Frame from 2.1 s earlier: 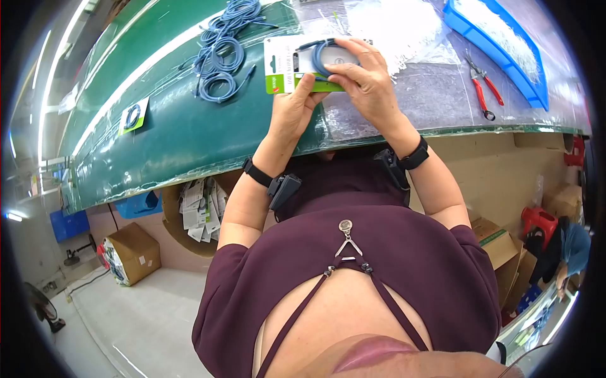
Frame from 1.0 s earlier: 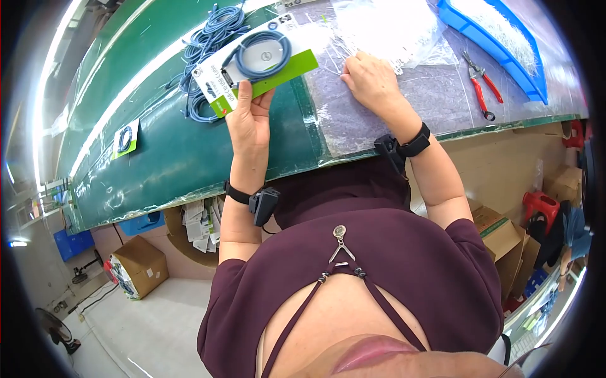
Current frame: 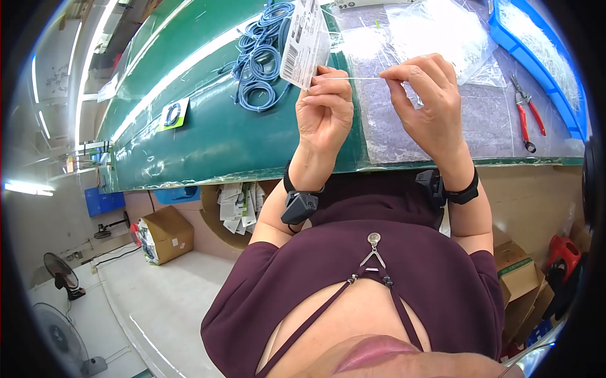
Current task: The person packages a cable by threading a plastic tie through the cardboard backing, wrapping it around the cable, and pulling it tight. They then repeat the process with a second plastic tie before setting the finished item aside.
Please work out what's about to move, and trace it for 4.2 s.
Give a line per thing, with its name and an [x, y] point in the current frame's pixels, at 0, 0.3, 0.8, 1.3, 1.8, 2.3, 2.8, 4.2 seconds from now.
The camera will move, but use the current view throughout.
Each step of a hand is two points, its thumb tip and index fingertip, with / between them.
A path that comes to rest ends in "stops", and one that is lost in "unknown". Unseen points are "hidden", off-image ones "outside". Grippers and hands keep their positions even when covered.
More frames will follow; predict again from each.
packaging card with coiled blue cable: [305, 42] [307, 42] [304, 42] [276, 59] [269, 69] [270, 70] [323, 47] [365, 62]
white plastic zip tie: [352, 77] [351, 78] [345, 85] [335, 103] [338, 95] [334, 98] [313, 91] hidden
left hand: [308, 71]/[315, 66] [308, 73]/[316, 66] [300, 74]/[310, 69] [304, 80]/[305, 74] [301, 82]/[304, 76] [299, 82]/[300, 76] [314, 78]/[322, 65] [352, 90]/[346, 69]
right hand: [397, 78]/[392, 76] [396, 81]/[390, 76] [390, 94]/[384, 90] [388, 105]/[380, 101] [391, 95]/[382, 91] [385, 99]/[377, 93] [364, 89]/[358, 81] [387, 108]/[383, 104]

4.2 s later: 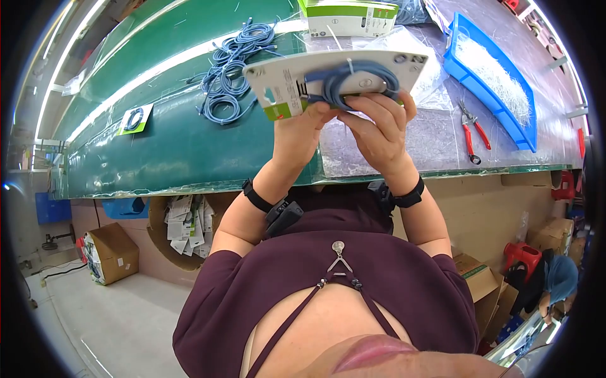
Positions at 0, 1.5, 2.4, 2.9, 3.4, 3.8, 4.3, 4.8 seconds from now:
packaging card with coiled blue cable: [336, 80] [365, 134] [379, 148] [376, 143] [358, 77] [359, 85] [326, 70] [308, 68]
white plastic zip tie: hidden hidden hidden hidden [398, 128] [381, 116] [361, 103] [346, 76]
left hand: [322, 103]/[319, 85] [347, 142]/[343, 114] [359, 146]/[371, 131] [360, 139]/[374, 124] [342, 94]/[342, 81] [348, 107]/[350, 97] [320, 91]/[323, 76] [307, 89]/[305, 72]
right hand: [350, 120]/[348, 116] [357, 137]/[356, 112] [352, 149]/[338, 145] [356, 158]/[335, 156] [401, 136]/[409, 128] [384, 118]/[391, 114] [362, 103]/[368, 99] [347, 87]/[347, 74]

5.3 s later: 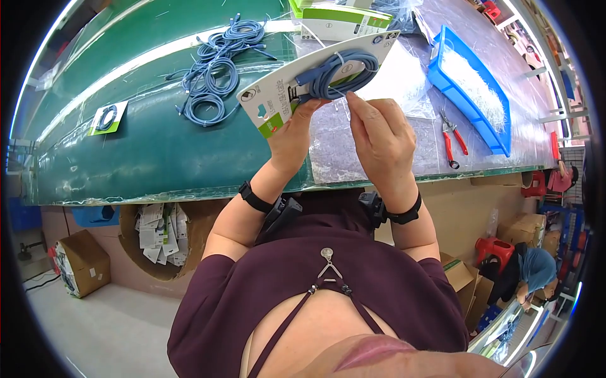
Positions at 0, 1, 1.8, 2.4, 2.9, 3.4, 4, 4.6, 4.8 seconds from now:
packaging card with coiled blue cable: [320, 79] hidden [368, 136] [333, 111] [317, 74] [318, 73] [314, 74] [312, 87] [333, 124]
white plastic zip tie: [339, 93] hidden hidden hidden [337, 100] [339, 98] [338, 98] [338, 106] [337, 110]
right hand: [355, 108]/[352, 97] [363, 138]/[366, 125] [354, 141]/[367, 117] [365, 121]/[367, 108] [348, 112]/[349, 104] [352, 108]/[355, 101] [352, 115]/[353, 105] [351, 123]/[350, 115] [355, 130]/[357, 120]

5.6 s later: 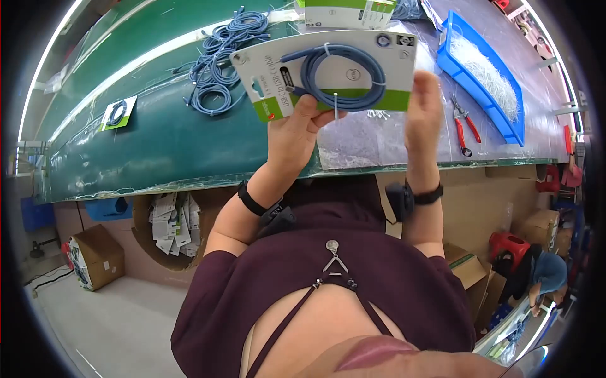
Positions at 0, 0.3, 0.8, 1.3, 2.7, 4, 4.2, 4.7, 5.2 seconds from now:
packaging card with coiled blue cable: [327, 75] [346, 86] [346, 81] [337, 77] [334, 91] [285, 89] [284, 79] [276, 75] [292, 59]
white plastic zip tie: [335, 106] [349, 119] [355, 104] hidden [326, 114] [268, 96] [276, 100] [297, 77] [325, 77]
left hand: [313, 98]/[317, 81] [323, 105]/[333, 93] [333, 96]/[335, 83] [348, 98]/[347, 84] [327, 102]/[329, 91] [284, 108]/[283, 96] [291, 107]/[287, 94] [273, 87]/[285, 84] [289, 88]/[295, 85]
right hand: [383, 95]/[385, 80] [357, 97]/[365, 70] [392, 84]/[401, 66] [369, 87]/[389, 66] [385, 91]/[385, 62] [365, 86]/[368, 85] [340, 80]/[346, 79] [349, 95]/[346, 90] [342, 92]/[340, 88]

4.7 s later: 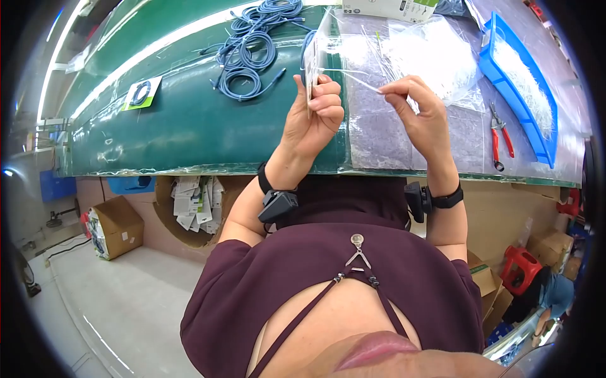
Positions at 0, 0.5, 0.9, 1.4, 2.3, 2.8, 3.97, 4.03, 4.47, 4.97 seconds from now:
packaging card with coiled blue cable: [311, 66] [329, 51] [362, 71] [361, 63] [413, 123] [420, 166] [427, 190] [427, 190] [432, 186] [381, 49]
white plastic zip tie: [333, 70] [365, 74] [355, 74] [343, 75] [360, 91] [361, 112] [374, 145] [375, 146] [380, 131] [364, 94]
white plastic zip tie: [361, 82] [350, 85] [330, 91] [373, 111] hidden hidden hidden hidden hidden [424, 119]
left hand: [306, 79]/[320, 77] [324, 83]/[330, 80] [335, 83]/[357, 81] [356, 84]/[364, 72] [363, 111]/[362, 93] [383, 132]/[390, 115] [391, 145]/[408, 136] [392, 146]/[407, 136] [397, 143]/[407, 128] [384, 107]/[382, 87]
right hand: [389, 95]/[386, 90] [382, 92]/[380, 88] [376, 94]/[375, 85] [393, 102]/[395, 82] [385, 128]/[382, 109] [421, 134]/[406, 105] [431, 144]/[424, 111] [432, 145]/[425, 112] [434, 152]/[430, 121] [430, 118]/[450, 106]

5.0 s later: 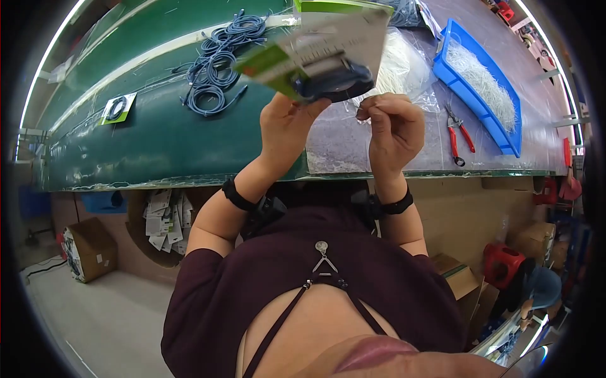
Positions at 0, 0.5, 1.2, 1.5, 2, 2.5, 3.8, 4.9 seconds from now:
packaging card with coiled blue cable: [322, 57] [308, 49] [327, 56] [348, 78] [312, 76] [327, 78] [310, 76] [320, 84]
white plastic zip tie: [307, 97] [300, 79] [304, 90] [300, 92] [294, 95] [310, 98] [296, 100] [303, 97]
white plastic zip tie: [361, 112] [336, 85] [333, 88] [332, 101] [328, 124] [343, 121] [332, 120] [338, 118]
left hand: [327, 108]/[324, 90] [317, 90]/[310, 75] [320, 97]/[312, 82] [324, 100]/[318, 85] [314, 111]/[313, 88] [325, 115]/[327, 95] [312, 116]/[311, 94] [316, 114]/[319, 97]
right hand: [367, 110]/[384, 96] [348, 95]/[346, 88] [343, 97]/[342, 90] [341, 93]/[342, 87] [345, 105]/[341, 88] [347, 98]/[346, 81] [346, 112]/[341, 93] [340, 123]/[337, 105]

